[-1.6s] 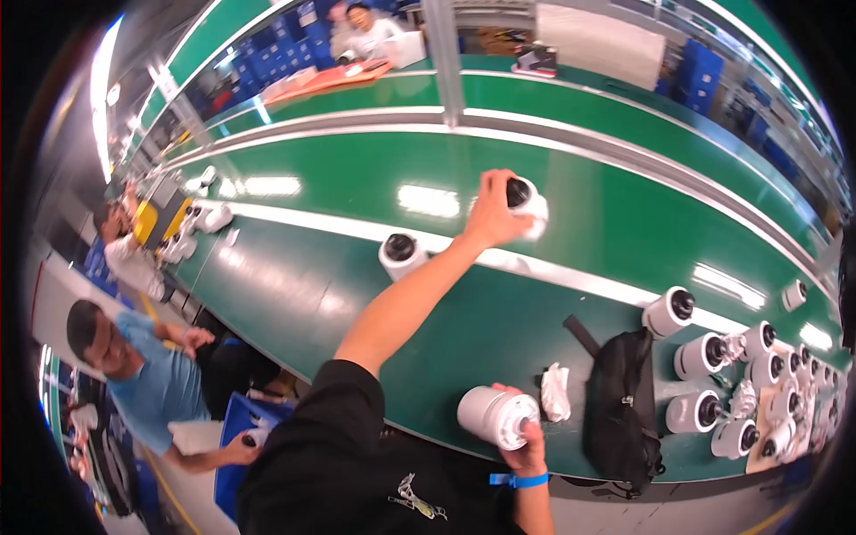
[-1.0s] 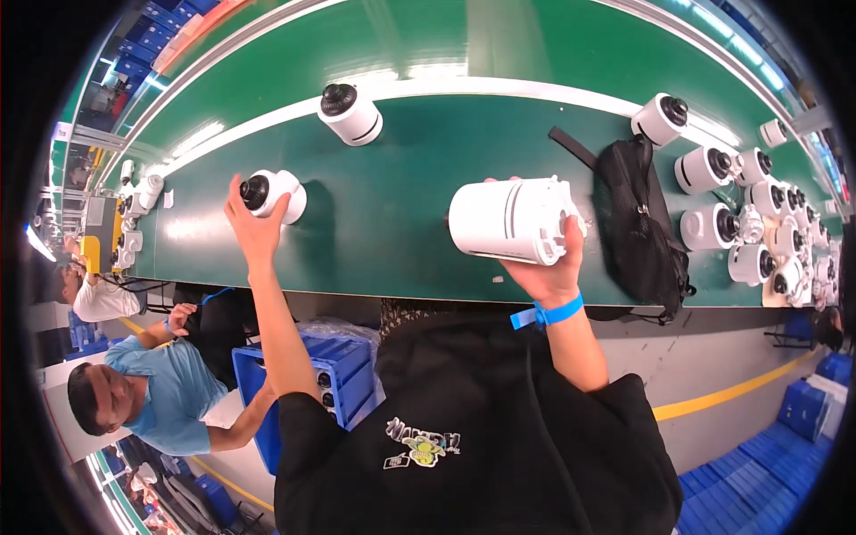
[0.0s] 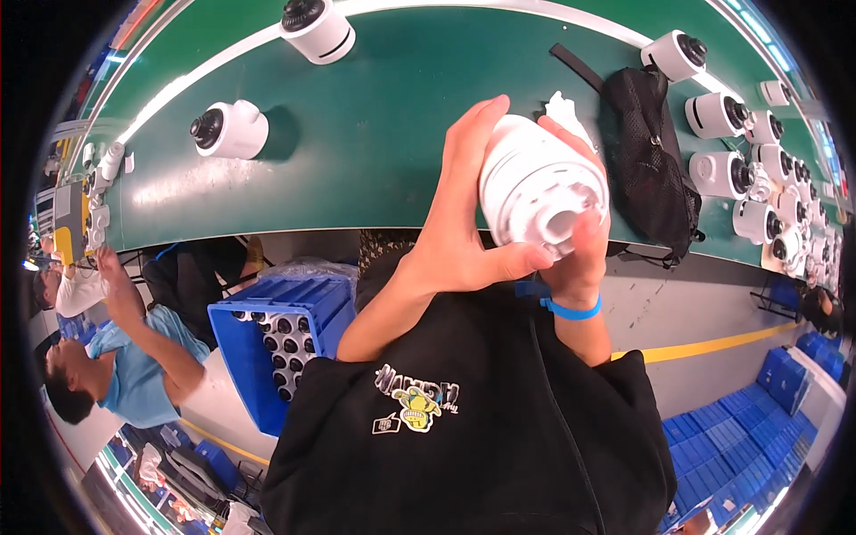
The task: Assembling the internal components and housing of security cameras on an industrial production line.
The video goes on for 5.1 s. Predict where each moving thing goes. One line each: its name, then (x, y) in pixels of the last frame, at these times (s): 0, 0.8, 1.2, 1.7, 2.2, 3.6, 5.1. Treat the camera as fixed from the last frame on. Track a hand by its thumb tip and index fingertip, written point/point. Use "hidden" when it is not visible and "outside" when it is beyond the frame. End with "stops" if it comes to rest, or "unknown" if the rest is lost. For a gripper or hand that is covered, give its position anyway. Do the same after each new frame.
assembled white camera unit: (540, 187) (562, 216) (566, 251) (553, 258) (482, 215) outside outside
left hand: (546, 255)/(504, 113) (565, 287)/(507, 134) (567, 318)/(497, 129) (543, 273)/(576, 186) (488, 272)/(505, 130) outside (704, 21)/(720, 1)
right hand: (595, 215)/(554, 127) (626, 259)/(552, 143) (590, 359)/(589, 157) (655, 225)/(531, 148) (569, 132)/(481, 153) (496, 195)/(490, 180) (706, 251)/(707, 259)

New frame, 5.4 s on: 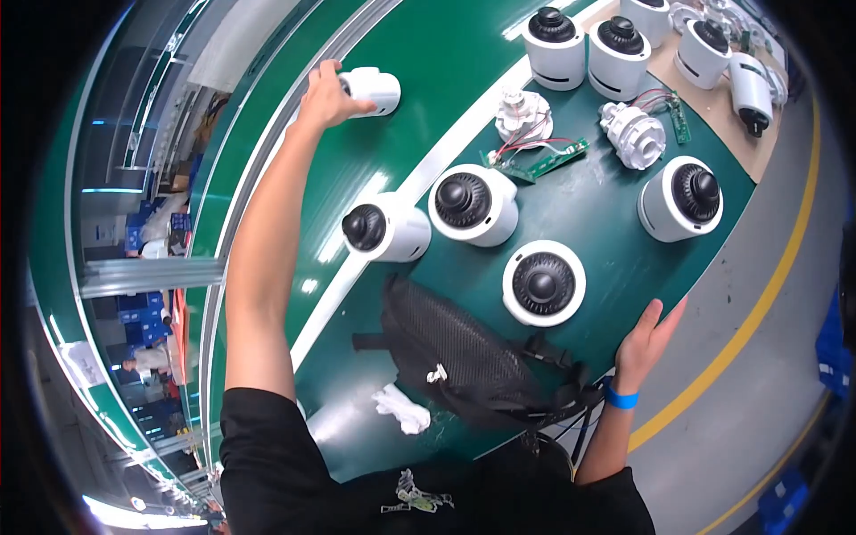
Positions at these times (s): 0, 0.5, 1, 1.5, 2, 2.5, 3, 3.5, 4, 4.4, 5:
hollow white camera housing with black dome: (370, 92) (328, 417) (364, 404) (346, 396) (351, 400) (350, 397) (347, 434) (350, 427) (350, 424) (354, 427) (426, 440)
white motor and gear assembly: (523, 118) (523, 118) (523, 118) (523, 118) (548, 106) (228, 211) (330, 447) (344, 453) (336, 457) stops
green LED circuit board: hidden hidden hidden hidden hidden hidden (393, 464) (397, 441) (400, 417) (405, 423) (393, 443)
green button circuit board: hidden hidden hidden hidden hidden hidden hidden (385, 439) (370, 429) stops
left hand: (369, 110)/(338, 65) (345, 426)/(302, 422) (372, 419)/(331, 427) (367, 408)/(329, 408) (367, 412)/(326, 413) (367, 413)/(332, 411) (355, 456)/(327, 461) (352, 461)/(328, 461) (353, 461)/(327, 462) (359, 463)/(331, 463) (388, 492)/(352, 492)
right hand: (659, 300)/(680, 282) (665, 287)/(684, 272) (694, 261)/(700, 263) (649, 210)/(664, 169) (548, 99)/(532, 89) (320, 142)/(237, 80) (353, 433)/(302, 418) (373, 428)/(320, 418) (419, 420)/(407, 414) (431, 423)/(423, 413) (418, 448)/(404, 438)

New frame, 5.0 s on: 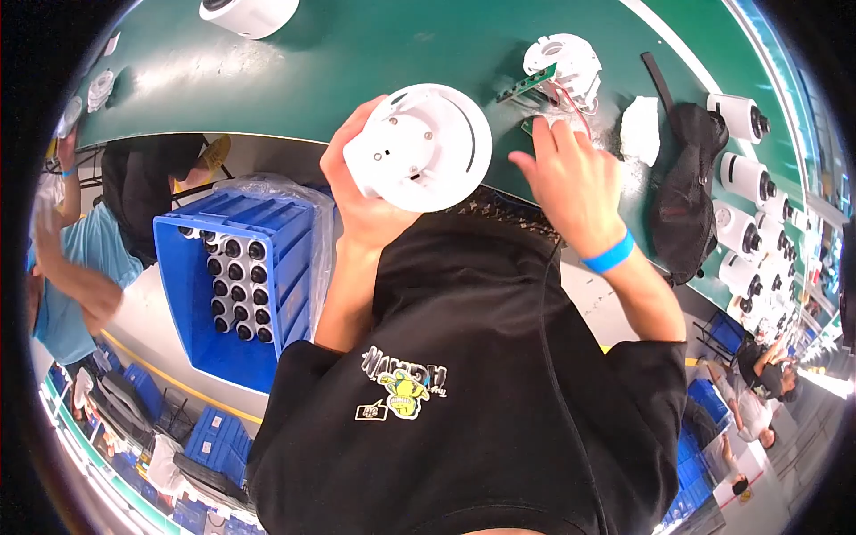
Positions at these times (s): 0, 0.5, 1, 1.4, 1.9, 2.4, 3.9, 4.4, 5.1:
hollow white camera housing with black dome: (419, 147) (433, 145) (463, 134) (441, 152) (434, 127) (439, 126) (464, 125) (449, 106) (375, 88)
green LED circuit board: (531, 127) (606, 165) (600, 112) (542, 104) (525, 79) (526, 69) (514, 50) (630, 75) hidden
green button circuit board: (526, 83) (526, 83) (526, 83) (526, 83) (526, 83) (526, 83) (526, 83) (526, 83) (569, 83)
left hand: (452, 172)/(385, 110) (457, 178)/(367, 114) (470, 180)/(409, 97) (448, 176)/(391, 111) (452, 150)/(371, 107) (455, 147)/(373, 105) (479, 171)/(401, 96) (473, 162)/(386, 85) (410, 131)/(308, 89)
right hand: (522, 161)/(543, 139) (633, 148)/(626, 133) (670, 111)/(639, 86) (608, 104)/(577, 64) (580, 103)/(558, 71) (552, 81)/(537, 62) (573, 41)/(557, 37) (708, 88)/(658, 64) (486, 142)/(492, 135)

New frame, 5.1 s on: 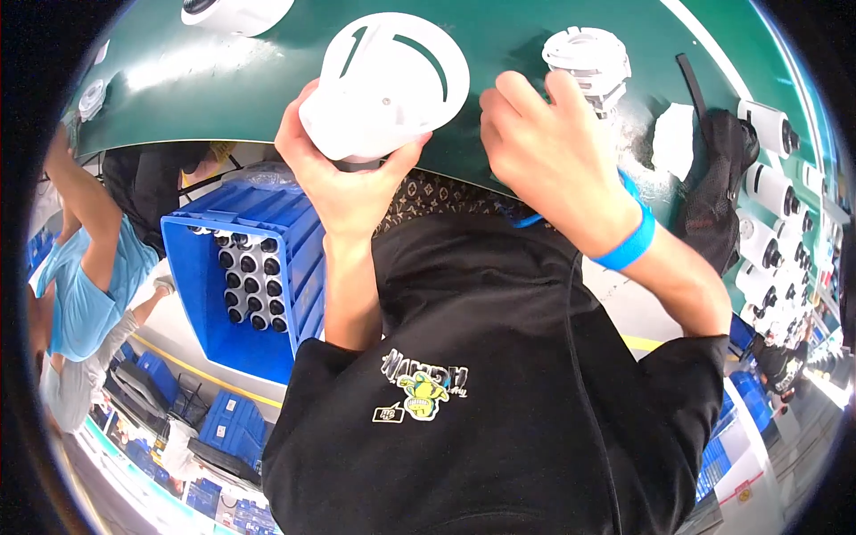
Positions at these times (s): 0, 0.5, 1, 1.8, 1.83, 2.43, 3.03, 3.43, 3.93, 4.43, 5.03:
hollow white camera housing with black dome: (384, 90) (442, 97) (431, 103) (381, 181) (380, 182) (371, 187) (390, 175) (381, 155) (320, 111) (340, 115) (373, 120)
white motor and gear assembly: (588, 66) (588, 66) (517, 67) (463, 120) (462, 120) (443, 130) (457, 126) (443, 94) (431, 68) (430, 26) (430, 26)
green LED circuit board: hidden hidden (591, 165) (591, 165) (591, 165) (591, 165) (503, 137) (450, 126) (395, 119) (387, 71) (445, 66)
green button circuit board: (590, 58) (637, 93) (581, 59) (426, 89) (424, 89) (400, 104) (398, 101) (380, 91) (357, 49) (362, 41) (395, 59)
left hand: (425, 136)/(309, 93) (452, 146)/(363, 72) (440, 161)/(356, 74) (404, 222)/(319, 163) (403, 224)/(317, 165) (398, 229)/(311, 169) (418, 238)/(324, 157) (407, 208)/(313, 121) (334, 174)/(299, 78) (357, 163)/(296, 83) (382, 165)/(326, 93)
right hand: (508, 147)/(514, 140) (656, 96)/(671, 77) (631, 69)/(631, 40) (488, 97)/(496, 62) (488, 96)/(497, 60) (447, 116)/(453, 85) (426, 87)/(435, 67) (442, 94)/(428, 56) (392, 43)/(416, 44) (401, 35)/outside (464, 67)/(406, 18)

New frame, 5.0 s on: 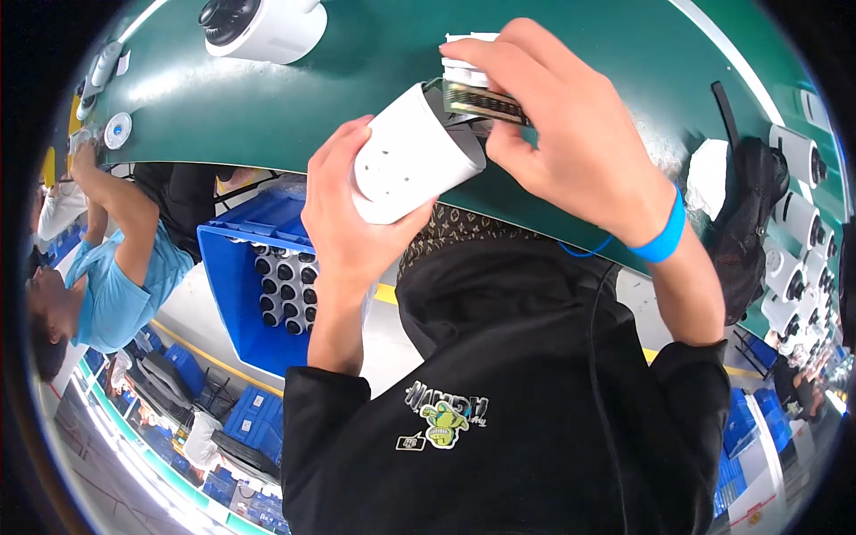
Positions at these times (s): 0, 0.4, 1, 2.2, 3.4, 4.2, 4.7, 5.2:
hollow white camera housing with black dome: (415, 154) (434, 172) (417, 181) (417, 184) (421, 180) (426, 179) (430, 177) (446, 191)
green LED circuit board: (487, 104) (579, 150) (548, 187) (541, 202) (547, 218) (547, 203) (534, 194) (485, 226)
green button circuit board: (436, 94) (457, 109) (424, 125) (423, 127) (439, 120) (453, 126) (460, 121) (469, 155)
left hand: (423, 196)/(367, 127) (432, 198)/(381, 152) (423, 206)/(351, 165) (423, 200)/(347, 169) (426, 199)/(352, 164) (412, 188)/(350, 168) (431, 197)/(372, 155) (439, 197)/(381, 183)
right hand: (506, 109)/(447, 58) (555, 152)/(567, 131) (546, 187)/(551, 165) (538, 199)/(543, 182) (538, 218)/(552, 199) (546, 198)/(544, 174) (516, 205)/(525, 168) (506, 202)/(479, 193)

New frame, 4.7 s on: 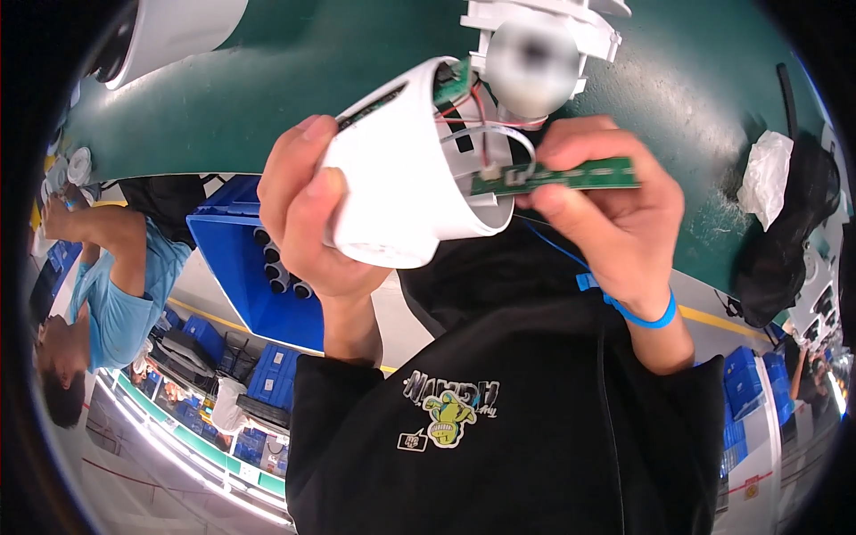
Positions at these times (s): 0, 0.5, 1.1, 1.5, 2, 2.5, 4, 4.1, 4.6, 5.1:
hollow white camera housing with black dome: (415, 163) (433, 194) (490, 245) (503, 263) (532, 301) (602, 304) (656, 203) (661, 175) (640, 138) (669, 129)
white motor and gear assembly: (540, 44) (540, 44) (540, 44) (540, 44) (600, 166) (687, 233) (754, 146) (748, 124) (748, 105) (715, 43)
green LED circuit board: (555, 178) (493, 216) (550, 267) (545, 277) (563, 303) (612, 315) hidden hidden hidden hidden
green button circuit board: (451, 83) (464, 138) (510, 197) (516, 218) (545, 266) (592, 272) hidden hidden hidden hidden
left hand: (422, 178)/(320, 161) (428, 192)/(333, 209) (448, 234)/(396, 258) (492, 243)/(417, 295) (510, 285)/(457, 340) (608, 352)/(652, 233) (703, 164)/(659, 144) (699, 118)/(649, 124) (682, 79)/(644, 91) (666, 217)/(629, 37)
right hand: (532, 199)/(545, 150) (517, 202)/(483, 172) (572, 268)/(512, 224) (574, 282)/(508, 234) (590, 312)/(533, 259) (618, 316)/(630, 201) unknown

